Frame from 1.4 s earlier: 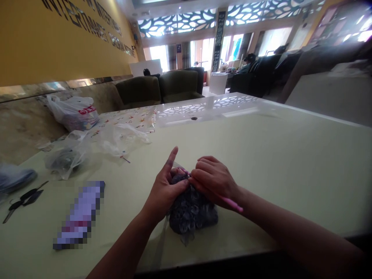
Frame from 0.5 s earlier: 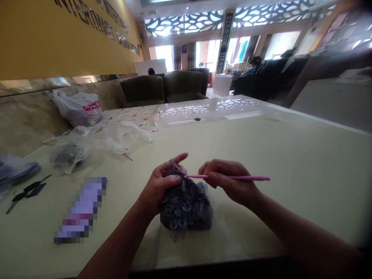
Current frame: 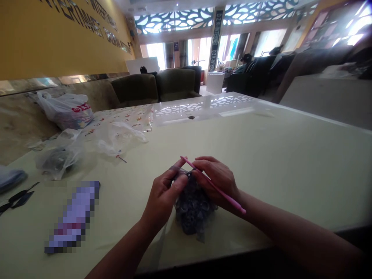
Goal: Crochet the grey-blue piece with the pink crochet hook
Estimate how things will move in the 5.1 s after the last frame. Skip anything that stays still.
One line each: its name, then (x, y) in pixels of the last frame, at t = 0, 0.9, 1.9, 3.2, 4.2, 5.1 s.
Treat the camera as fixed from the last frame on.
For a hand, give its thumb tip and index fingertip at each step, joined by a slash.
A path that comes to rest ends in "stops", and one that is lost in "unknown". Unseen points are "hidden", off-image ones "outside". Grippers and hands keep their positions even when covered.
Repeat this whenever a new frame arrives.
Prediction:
grey-blue crochet piece: (194, 206) (190, 193) (184, 197) (179, 197) (177, 195) (180, 197)
pink crochet hook: (214, 185) (212, 178) (211, 185) (212, 193) (202, 194) (198, 200)
left hand: (184, 174)/(187, 162) (185, 180)/(182, 178) (181, 180)/(181, 176) (174, 177)/(176, 175) (173, 172)/(175, 167) (174, 173)/(175, 159)
right hand: (194, 171)/(191, 172) (194, 169)/(189, 169) (193, 177)/(186, 174) (188, 181)/(183, 181) (183, 179)/(182, 179) (183, 181)/(180, 179)

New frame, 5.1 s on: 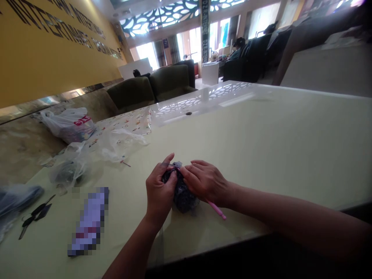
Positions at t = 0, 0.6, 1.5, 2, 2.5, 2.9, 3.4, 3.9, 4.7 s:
grey-blue crochet piece: (184, 194) (184, 192) (192, 196) (195, 198) (184, 195) (195, 196) (197, 186) (195, 205) (191, 198)
pink crochet hook: (201, 195) (202, 191) (208, 185) (209, 182) (217, 179) (212, 180) (221, 165) (211, 181) (211, 174)
left hand: (175, 171)/(175, 157) (174, 170)/(175, 161) (182, 171)/(174, 156) (183, 173)/(182, 157) (176, 173)/(177, 156) (185, 175)/(186, 160) (173, 164)/(168, 149) (191, 181)/(177, 150) (180, 170)/(168, 149)
right hand: (185, 177)/(182, 176) (186, 174)/(182, 174) (186, 172)/(190, 175) (189, 178)/(189, 176) (195, 175)/(194, 181) (190, 173)/(191, 175) (198, 159)/(199, 164) (190, 180)/(192, 182) (192, 170)/(188, 173)

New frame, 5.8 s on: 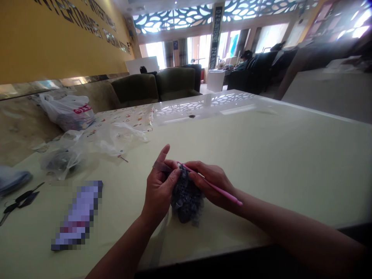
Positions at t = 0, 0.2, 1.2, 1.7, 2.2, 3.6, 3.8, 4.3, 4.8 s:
pink crochet hook: (210, 184) (213, 180) (213, 177) (214, 177) (215, 177) (218, 180) (219, 178) stops
left hand: (178, 168)/(167, 146) (173, 166)/(163, 146) (182, 173)/(173, 149) (181, 175)/(173, 147) (181, 175)/(173, 146) (179, 172)/(176, 151) (179, 171)/(176, 151) (179, 171)/(175, 152) (178, 170)/(173, 150)
right hand: (190, 173)/(183, 171) (192, 170)/(189, 170) (192, 168)/(187, 168) (193, 167)/(189, 167) (197, 166)/(190, 166) (197, 173)/(188, 171) (197, 178)/(189, 180) (198, 174)/(191, 178) (197, 174)/(191, 177)

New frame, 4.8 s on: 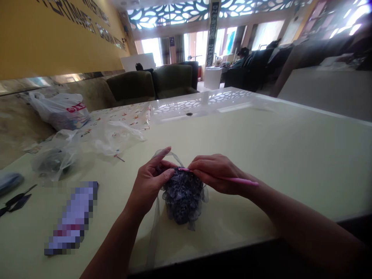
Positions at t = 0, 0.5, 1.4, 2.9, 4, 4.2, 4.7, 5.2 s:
grey-blue crochet piece: (184, 197) (183, 196) (185, 198) (180, 197) (189, 205) stops
pink crochet hook: (219, 177) (217, 183) (205, 183) (208, 190) (208, 182) (203, 185) (204, 193) (208, 185)
left hand: (176, 169)/(170, 148) (175, 170)/(171, 152) (179, 170)/(168, 147) (176, 170)/(171, 153) (184, 177)/(178, 154) (184, 177)/(176, 154) (184, 181)/(181, 157) (185, 179)/(182, 159)
right hand: (195, 172)/(189, 176) (193, 174)/(189, 176) (188, 171)/(186, 172) (188, 176)/(186, 178) (190, 176)/(187, 178) (187, 174)/(183, 175) stops

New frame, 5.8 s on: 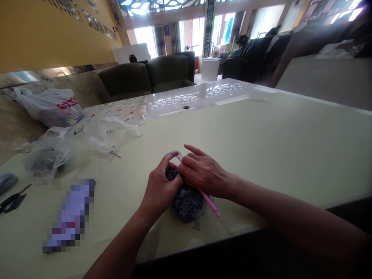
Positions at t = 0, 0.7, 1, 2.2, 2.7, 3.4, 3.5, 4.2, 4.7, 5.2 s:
grey-blue crochet piece: (187, 200) (188, 196) (189, 197) (187, 198) (184, 193) (184, 194) (184, 193) (184, 193) (186, 191) (186, 190)
pink crochet hook: (200, 189) (208, 177) (204, 181) (206, 175) (206, 169) (214, 170) (214, 169) (211, 180) (209, 182) (205, 181)
left hand: (180, 174)/(179, 154) (181, 170)/(171, 146) (182, 172)/(172, 146) (182, 170)/(177, 151) (177, 166)/(173, 149) (176, 164)/(171, 150) (175, 164)/(170, 150) (176, 164)/(171, 150) (175, 165)/(171, 151) (175, 166)/(165, 143)
right hand: (182, 170)/(185, 176) (185, 169)/(178, 167) (183, 169)/(181, 171) (186, 169)/(186, 170) (185, 164)/(187, 163) (194, 174)/(191, 179) (193, 174)/(191, 179) (186, 180)/(191, 181) (184, 180)/(190, 180) (182, 178)/(188, 176)

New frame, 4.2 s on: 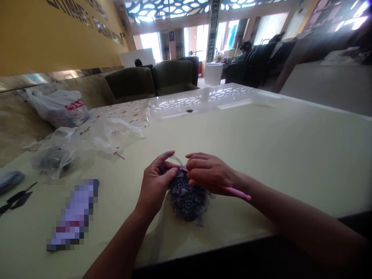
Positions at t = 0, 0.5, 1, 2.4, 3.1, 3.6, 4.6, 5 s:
pink crochet hook: (215, 184) (213, 186) (209, 185) (205, 194) (203, 194) (205, 191) stops
left hand: (180, 167)/(175, 152) (179, 167)/(174, 153) (179, 169)/(170, 146) (176, 166)/(166, 148) (178, 165)/(170, 150) (177, 166)/(170, 151) (179, 169)/(174, 158) (178, 171)/(175, 156)
right hand: (190, 184)/(195, 184) (188, 183)/(193, 184) (186, 181)/(191, 180) (182, 192)/(189, 188) (182, 191)/(188, 188) (184, 187)/(185, 186) (183, 185)/(190, 187) (184, 186)/(191, 188)

